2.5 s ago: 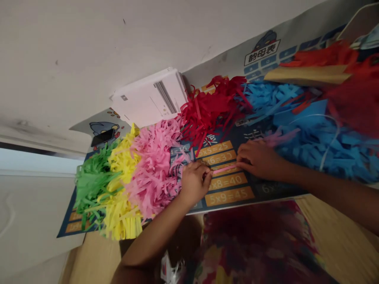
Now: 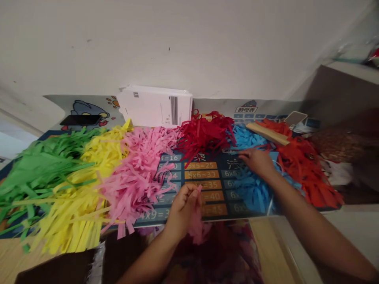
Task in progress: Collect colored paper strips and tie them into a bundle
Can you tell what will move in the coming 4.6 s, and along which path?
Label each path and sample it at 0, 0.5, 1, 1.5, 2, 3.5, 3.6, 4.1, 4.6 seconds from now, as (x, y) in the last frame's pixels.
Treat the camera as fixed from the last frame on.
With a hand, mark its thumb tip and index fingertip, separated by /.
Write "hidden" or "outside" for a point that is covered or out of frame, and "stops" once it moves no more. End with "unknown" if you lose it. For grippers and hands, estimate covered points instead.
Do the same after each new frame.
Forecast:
pink fringed paper tassel: (197, 213) (194, 231) (203, 218) (205, 217) (207, 215) (203, 223) (203, 224) (205, 224) (208, 226)
thin white string: (272, 197) (272, 197) (272, 197) (272, 197) (272, 197) (272, 197) (272, 197) (280, 190) (289, 193)
gold twist tie: (236, 153) (221, 184) (212, 204) (214, 206) (216, 205) (215, 196) (215, 196) hidden hidden
left hand: (199, 189)/(200, 196) (204, 196)/(207, 201) (207, 206)/(211, 205) (209, 209)/(213, 208) (211, 210)/(216, 205) (211, 198)/(216, 199) (211, 198)/(216, 198) (213, 199)/(213, 201) (214, 198)/(210, 197)
right hand: (238, 159)/(236, 160) (226, 176)/(224, 176) (217, 206)/(215, 207) (217, 208)/(216, 207) (219, 206)/(219, 206) (219, 196)/(217, 196) (218, 197)/(215, 197) (270, 160)/(268, 160) (267, 163)/(267, 167)

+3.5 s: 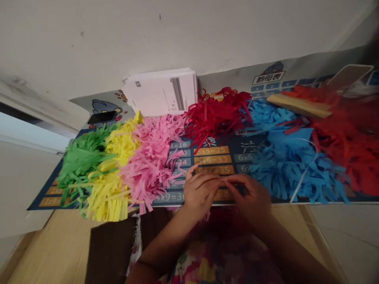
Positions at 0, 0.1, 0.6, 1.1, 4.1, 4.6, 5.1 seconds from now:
thin white string: (308, 164) (308, 164) (304, 173) (311, 175) hidden hidden hidden
left hand: (218, 183)/(224, 183) (219, 183)/(224, 183) (220, 184)/(221, 186) (220, 184)/(217, 182) (127, 164)/(126, 167) (113, 175)/(118, 168) (103, 169)/(105, 165)
right hand: (228, 181)/(225, 181) (226, 182)/(224, 181) (298, 138)/(295, 138) (292, 142)/(291, 147) unknown

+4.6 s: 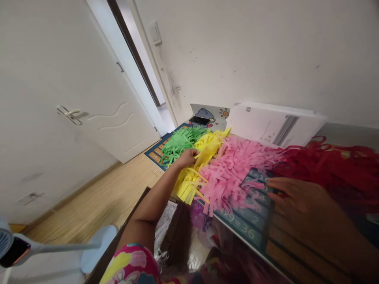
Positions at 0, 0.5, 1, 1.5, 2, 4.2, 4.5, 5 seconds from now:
yellow fringed paper tassel: (203, 154) (201, 155) (204, 159) (204, 162) (200, 160) (312, 234) (302, 235) (295, 233)
left hand: (196, 161)/(200, 159) (195, 153)/(197, 152) (203, 157)/(202, 159) (205, 159)/(201, 161) (197, 153)/(198, 154) (299, 246)/(307, 244) (284, 238)/(285, 240) (276, 216)/(270, 217)

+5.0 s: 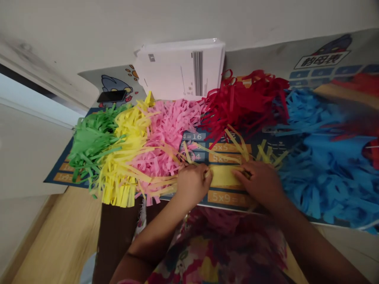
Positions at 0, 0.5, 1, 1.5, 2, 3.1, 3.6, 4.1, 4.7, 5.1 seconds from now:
left hand: (209, 171)/(207, 173) (210, 170)/(207, 169) (222, 188)/(218, 182) (208, 170)/(205, 175) (209, 167)/(201, 172) (211, 173)/(209, 175) (211, 171)/(207, 174) (225, 180)/(224, 175) (221, 174)/(219, 172) (215, 170)/(212, 170)
right hand: (235, 170)/(241, 176) (235, 168)/(243, 170) (239, 180)/(239, 183) (237, 166)/(239, 170) (237, 165)/(241, 166) (245, 173)/(245, 174) (244, 169)/(247, 174) (237, 175)/(239, 178) (236, 172)/(237, 175) (242, 172)/(245, 173)

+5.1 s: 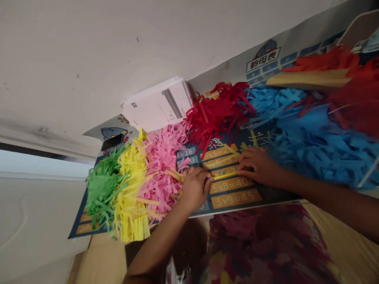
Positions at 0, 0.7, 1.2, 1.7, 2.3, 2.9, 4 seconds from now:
yellow fringed paper tassel: (224, 176) (223, 170) (247, 219) (243, 234) (224, 229) (226, 207) (229, 207)
gold twist tie: hidden hidden hidden hidden (259, 137) (237, 191) (242, 198)
left hand: (212, 177)/(210, 178) (225, 179)/(224, 176) (236, 210)/(242, 209) (242, 209)/(246, 207) (221, 190)/(221, 192) (232, 195)/(236, 194) (236, 201)/(237, 196)
right hand: (236, 171)/(240, 171) (227, 172)/(230, 176) (241, 210)/(243, 214) (242, 204)/(246, 204) (267, 135)/(266, 137) (239, 194)/(238, 178) (244, 197)/(243, 190)

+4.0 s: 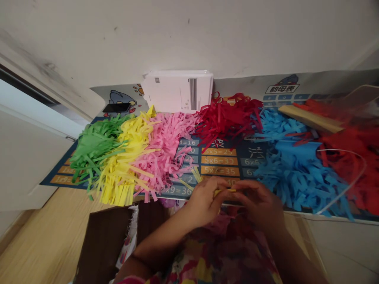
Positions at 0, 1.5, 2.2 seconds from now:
yellow fringed paper tassel: (219, 193) (225, 201) (216, 209)
thin white string: (364, 164) (348, 187) (239, 195)
left hand: (226, 190)/(229, 186) (238, 185)/(240, 189) (230, 186)/(223, 184)
right hand: (233, 190)/(233, 185) (339, 141)/(340, 148) (234, 193)/(237, 202)

